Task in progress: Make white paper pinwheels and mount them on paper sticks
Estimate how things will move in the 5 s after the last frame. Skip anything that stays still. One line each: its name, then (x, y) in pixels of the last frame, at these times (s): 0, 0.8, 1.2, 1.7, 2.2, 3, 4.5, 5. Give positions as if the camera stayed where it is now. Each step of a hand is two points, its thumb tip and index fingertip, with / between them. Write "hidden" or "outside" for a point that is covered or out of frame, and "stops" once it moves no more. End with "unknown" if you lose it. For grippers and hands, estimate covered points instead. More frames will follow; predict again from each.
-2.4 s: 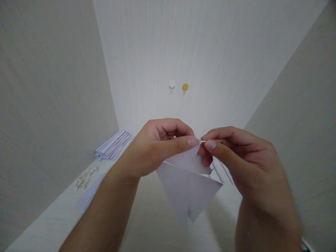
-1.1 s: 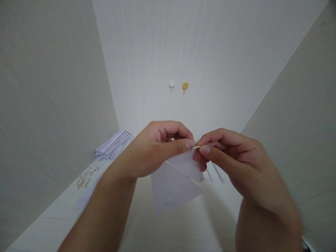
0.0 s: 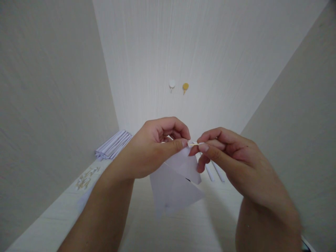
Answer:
white paper pinwheel head: (177, 175) (183, 170) (179, 162) (180, 163) (178, 164) (189, 174) (186, 163) (187, 169)
small gold pin: (198, 143) (194, 140) (192, 141) (191, 140) (191, 141) (193, 142) (196, 137) (196, 139)
left hand: (192, 143)/(190, 142) (188, 141)/(187, 142) (183, 142)/(187, 143) (182, 140)/(185, 140) (184, 141)/(190, 143) (191, 143)/(193, 146) (192, 136)/(189, 136) (193, 138)/(190, 138)
right hand: (199, 144)/(198, 146) (197, 142)/(199, 143) (194, 143)/(196, 143) (193, 143)/(193, 143) (193, 144)/(191, 144) (194, 144)/(195, 145) (201, 142)/(202, 141) (201, 143)/(201, 141)

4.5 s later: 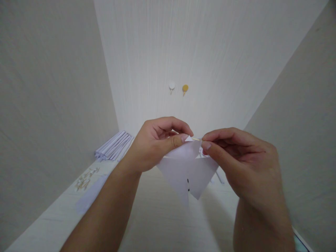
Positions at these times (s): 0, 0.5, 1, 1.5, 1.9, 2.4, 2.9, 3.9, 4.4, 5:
white paper pinwheel head: (188, 165) (188, 170) (187, 174) (185, 178) (186, 175) (183, 163) (184, 160) (188, 147) (190, 155) (187, 156)
small gold pin: (197, 139) (197, 140) (197, 143) (196, 147) (196, 144) (196, 141) (194, 144) (199, 139) (197, 139) (197, 142)
left hand: (194, 138)/(190, 137) (195, 139)/(192, 139) (197, 140)/(191, 142) (199, 142)/(196, 145) (195, 140)/(191, 137) (191, 141)/(191, 139) (189, 146)/(193, 147) (182, 133)/(186, 133) (193, 138)/(192, 141) (198, 138)/(190, 144)
right hand: (202, 144)/(203, 142) (202, 144)/(202, 142) (201, 147)/(201, 145) (199, 149)/(200, 148) (197, 145)/(200, 146) (199, 142)/(203, 142) (195, 146)/(199, 144) (200, 139)/(203, 135) (201, 142)/(202, 139) (200, 144)/(202, 142)

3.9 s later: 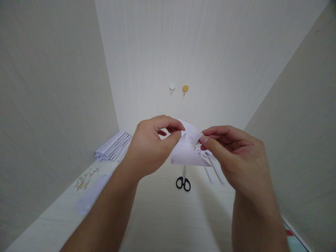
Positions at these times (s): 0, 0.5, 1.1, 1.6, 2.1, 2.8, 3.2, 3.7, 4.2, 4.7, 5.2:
white paper pinwheel head: (188, 146) (189, 153) (186, 154) (186, 156) (187, 156) (187, 155) (188, 155) (189, 152) (190, 152) (187, 138) (191, 135)
small gold pin: (198, 138) (196, 138) (196, 141) (198, 142) (199, 140) (198, 140) (198, 141) (198, 141) (194, 144) (196, 138) (200, 128)
left hand: (182, 132)/(186, 132) (192, 136)/(191, 139) (197, 137)/(189, 143) (200, 137)/(193, 143) (194, 137)/(194, 143) (199, 138)/(195, 144) (201, 141)/(196, 146) (196, 142)/(195, 137) (197, 144)/(195, 139) (189, 129)/(181, 121) (186, 131)/(183, 133)
right hand: (200, 138)/(202, 134) (200, 140)/(201, 138) (199, 143)/(201, 140) (200, 144)/(202, 141) (201, 143)/(203, 140) (200, 144)/(202, 141) (199, 144)/(202, 140) (202, 143)/(204, 139) (199, 145)/(200, 140) (199, 141)/(198, 136) (206, 135)/(202, 128)

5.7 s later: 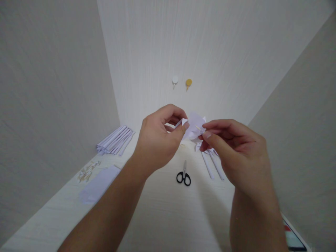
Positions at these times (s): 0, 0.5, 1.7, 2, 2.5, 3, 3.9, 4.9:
white paper pinwheel head: (192, 127) (192, 136) (192, 147) (193, 148) (193, 147) (194, 144) (204, 124) (203, 123)
small gold pin: (200, 129) (201, 131) (206, 143) (206, 144) (204, 146) (203, 143) hidden hidden
left hand: (187, 125)/(188, 121) (196, 128)/(200, 133) (200, 132)/(200, 137) (200, 132)/(198, 138) (197, 135)/(196, 141) (197, 132)/(201, 134) (198, 133)/(188, 116) (198, 133)/(200, 120)
right hand: (203, 134)/(203, 128) (205, 135)/(206, 130) (204, 144)/(206, 144) (204, 144)/(205, 144) (205, 146)/(205, 147) (203, 144)/(205, 138) (218, 131)/(219, 122) (208, 131)/(207, 126)

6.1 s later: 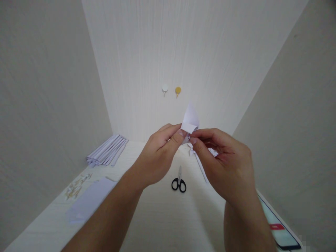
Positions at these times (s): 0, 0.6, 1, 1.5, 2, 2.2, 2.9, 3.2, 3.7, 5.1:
white paper pinwheel head: (189, 125) (184, 132) (185, 132) (183, 136) (185, 138) (186, 138) (188, 141) (184, 151) (162, 191) (167, 186)
left hand: (187, 130)/(192, 141) (179, 136)/(189, 149) (185, 136)/(195, 141) (181, 137)/(185, 138) (181, 140)/(185, 140) (180, 140)/(185, 141) (183, 143)/(188, 146) (179, 154)/(182, 158) (158, 189)/(164, 185) (169, 192)/(166, 190)
right hand: (194, 140)/(190, 138) (193, 142)/(186, 141) (193, 142)/(187, 140) (190, 143)/(188, 142) (189, 145)/(187, 146) (190, 144)/(188, 147) (190, 145)/(200, 137) (188, 159)/(195, 146) (164, 191)/(162, 182) (169, 185)/(171, 181)

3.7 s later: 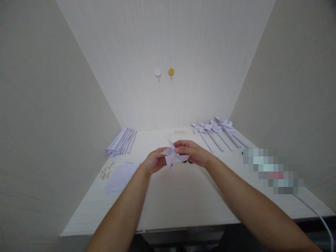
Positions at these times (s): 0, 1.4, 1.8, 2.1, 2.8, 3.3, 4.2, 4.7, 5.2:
white paper pinwheel head: (173, 155) (177, 153) (172, 143) (173, 143) (175, 146) (176, 147) (176, 147) (172, 146) (172, 145)
left hand: (170, 155)/(174, 152) (179, 156)/(177, 156) (171, 148)/(170, 151) (174, 147)/(174, 150) (173, 151)/(176, 151) (173, 152)/(175, 151) (175, 152)/(174, 151) (175, 148)/(173, 150) (176, 147)/(173, 148)
right hand: (174, 152)/(172, 149) (178, 152)/(179, 150) (179, 141)/(182, 141) (176, 144)/(176, 149) (176, 148)/(179, 152) (178, 145)/(184, 151) (179, 142)/(179, 145) (176, 148)/(177, 150) (177, 147)/(179, 151)

